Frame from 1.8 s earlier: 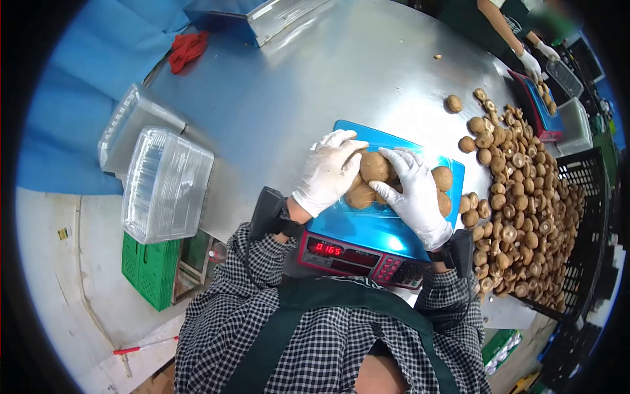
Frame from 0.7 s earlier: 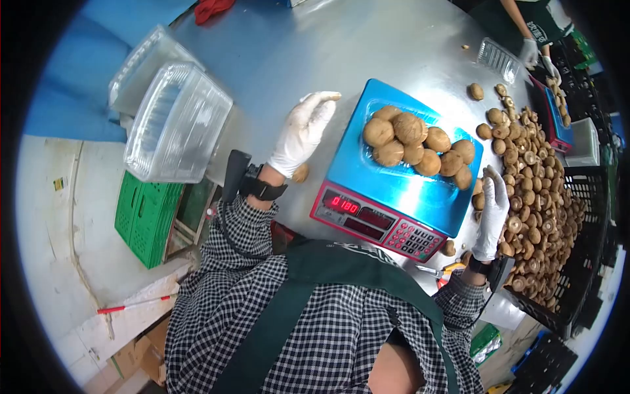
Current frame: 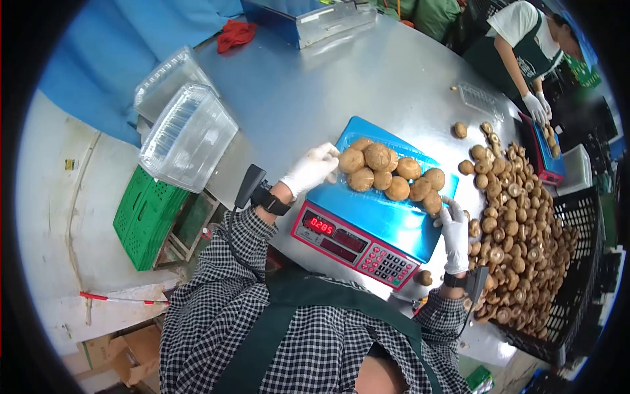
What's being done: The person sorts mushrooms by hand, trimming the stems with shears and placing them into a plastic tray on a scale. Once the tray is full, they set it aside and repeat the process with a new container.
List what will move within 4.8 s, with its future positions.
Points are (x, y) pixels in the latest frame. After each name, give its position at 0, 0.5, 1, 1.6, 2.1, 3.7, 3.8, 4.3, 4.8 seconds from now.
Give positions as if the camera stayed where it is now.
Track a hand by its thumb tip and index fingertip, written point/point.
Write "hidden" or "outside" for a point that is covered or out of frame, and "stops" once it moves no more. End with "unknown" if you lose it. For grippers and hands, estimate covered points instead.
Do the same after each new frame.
clear plastic tray of mushrooms: (392, 175) (353, 119) (311, 98) (285, 70) stops
brown mushroom: (377, 156) (327, 102) (286, 89) (260, 64) (260, 64) hidden hidden hidden hidden
left hand: (337, 160)/(338, 159) (299, 121)/(301, 120) (274, 113)/(274, 113) (264, 104)/(254, 101) (184, 112)/(181, 107) (189, 122)/(184, 123) (189, 121)/(185, 123) (188, 121)/(185, 128) (244, 110)/(245, 108)
right hand: (441, 207)/(440, 198) (417, 140)/(414, 133) (349, 89)/(350, 89) (314, 73)/(320, 67) (218, 27)/(240, 13) unknown

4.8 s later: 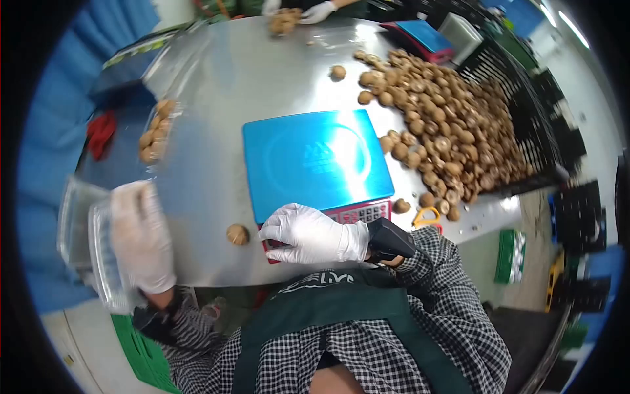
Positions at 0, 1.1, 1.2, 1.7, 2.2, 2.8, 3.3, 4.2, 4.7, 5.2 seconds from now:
clear plastic tray: (116, 251) (318, 156) stops
brown mushroom: hidden (418, 126) (430, 131) (452, 146) (474, 158) hidden hidden hidden hidden hidden
brown mushroom: hidden (467, 138) (467, 138) (467, 138) (461, 144) (443, 159) (464, 168) (498, 146) (484, 166) (481, 176)
brown mushroom: hidden hidden hidden hidden hidden hidden (463, 128) (442, 149) (436, 167) (432, 170)
left hand: (140, 189)/(140, 186) (417, 163)/(411, 149) (413, 159)/(408, 145) (397, 160)/(395, 143) (411, 172)/(410, 149) (407, 178)/(394, 164) (437, 191)/(431, 175) (453, 169)/(441, 154) (453, 189)/(440, 174) (454, 203)/(448, 178)
right hand: (270, 256)/(263, 239) (420, 126)/(413, 119) (438, 126)/(423, 124) (461, 136)/(444, 137) (476, 144)/(468, 151) (418, 156)/(420, 148) (465, 134)/(460, 121) (455, 159)/(448, 138) (439, 183)/(436, 154) (445, 175)/(432, 162)

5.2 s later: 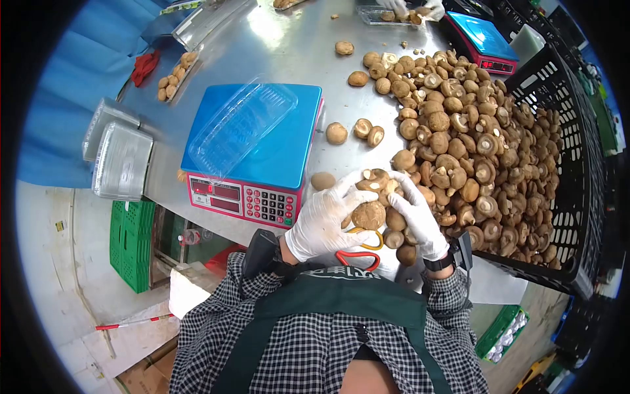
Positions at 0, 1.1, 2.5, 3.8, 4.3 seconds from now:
brown mushroom: (368, 215) (357, 240) (249, 89) (246, 91) (236, 107)
brown mushroom: hidden hidden (272, 93) (263, 75) (244, 90)
brown mushroom: hidden hidden (248, 104) (240, 113) (219, 131)
left hand: (371, 237)/(373, 200) (361, 259)/(378, 226) (257, 112)/(253, 78) (240, 124)/(231, 111) (221, 143)/(211, 131)
right hand: (387, 197)/(385, 175) (421, 319)/(430, 319) (269, 103)/(287, 84) (251, 76)/(261, 67) (236, 119)/(229, 100)

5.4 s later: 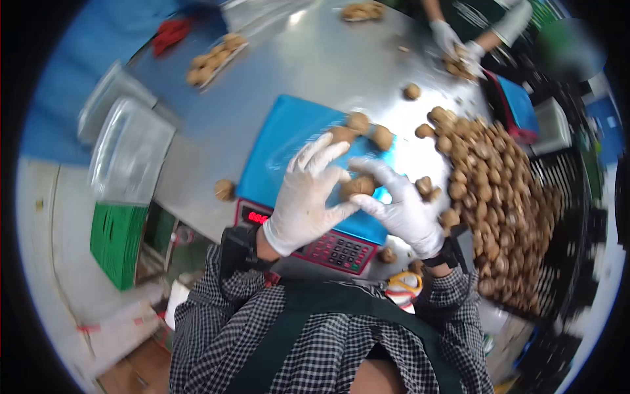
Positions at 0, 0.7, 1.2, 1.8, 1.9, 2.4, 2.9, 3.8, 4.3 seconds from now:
brown mushroom: hidden hidden (452, 207) (406, 254) (397, 249) (380, 235) (394, 231) (367, 159) (364, 155)
brown mushroom: hidden hidden (463, 254) (432, 222) (426, 216) hidden hidden hidden hidden
brown mushroom: hidden hidden hidden (445, 201) (445, 201) (436, 194) (451, 232) (416, 210) (408, 194)
left hand: (356, 206)/(343, 181) (429, 206)/(440, 192) (458, 200)/(443, 213) (409, 269)/(421, 231) (405, 268)/(413, 230) (388, 252)/(397, 214) (400, 246)/(409, 221) (377, 173)/(374, 140) (368, 167)/(361, 140)
right hand: (355, 203)/(357, 165) (443, 309)/(447, 302) (457, 263)/(463, 246) (418, 251)/(414, 231) (419, 223)/(422, 207) (439, 196)/(433, 181) (458, 231)/(440, 210) (405, 224)/(416, 199) (395, 213)/(410, 179)

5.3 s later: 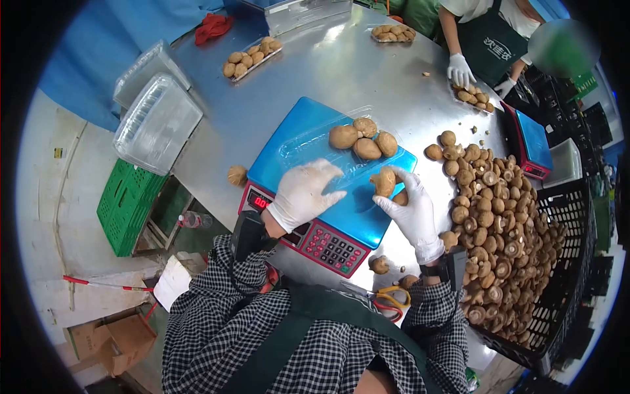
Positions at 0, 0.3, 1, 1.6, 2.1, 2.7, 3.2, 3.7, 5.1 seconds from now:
brown mushroom: (384, 181) (345, 167) (323, 169) (319, 170) (319, 169) (315, 167) stops
brown mushroom: hidden hidden (357, 191) (338, 184) (348, 179) stops
left hand: (342, 190)/(339, 174) (332, 221)/(334, 208) (324, 181)/(320, 153) (317, 167)/(319, 148) (315, 165)/(314, 153) (326, 164)/(325, 150) (442, 236)/(449, 221) (444, 246)/(440, 228) (439, 260)/(443, 249)
right hand: (374, 201)/(392, 168) (339, 187)/(353, 150) (341, 196)/(351, 165) (335, 199)/(344, 171) (357, 183)/(358, 166) (420, 207)/(429, 197) (420, 301)/(429, 279) (414, 362)/(420, 355) (510, 266)/(514, 252)

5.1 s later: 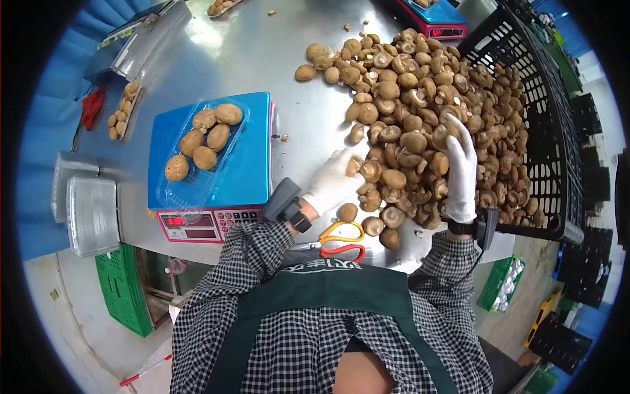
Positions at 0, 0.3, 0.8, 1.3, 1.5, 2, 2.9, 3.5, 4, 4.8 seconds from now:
pair of brown mushrooms: (354, 166) (366, 161) (342, 173) (292, 185) (217, 199) (171, 204) (152, 217) (163, 205) (169, 195) (171, 183)
pair of brown mushrooms: (445, 133) (429, 178) (386, 178) (371, 183) (309, 176) (191, 184) (183, 183) (177, 183) (174, 197) (184, 195)
left hand: (359, 174)/(358, 159) (369, 169)/(364, 159) (329, 163)/(346, 168) (273, 179)/(294, 171) (199, 198)/(218, 181) (173, 208)/(164, 201) (154, 210)/(153, 201) (169, 209)/(154, 189) (179, 209)/(161, 186) (175, 197)/(162, 176)
right hand: (445, 136)/(445, 118) (434, 178)/(426, 163) (383, 190)/(392, 170) (379, 178)/(356, 180) (308, 180)/(302, 172) (202, 194)/(185, 165) (164, 198)/(148, 173) (180, 197)/(164, 160) (180, 216)/(168, 183) (191, 210)/(178, 182)

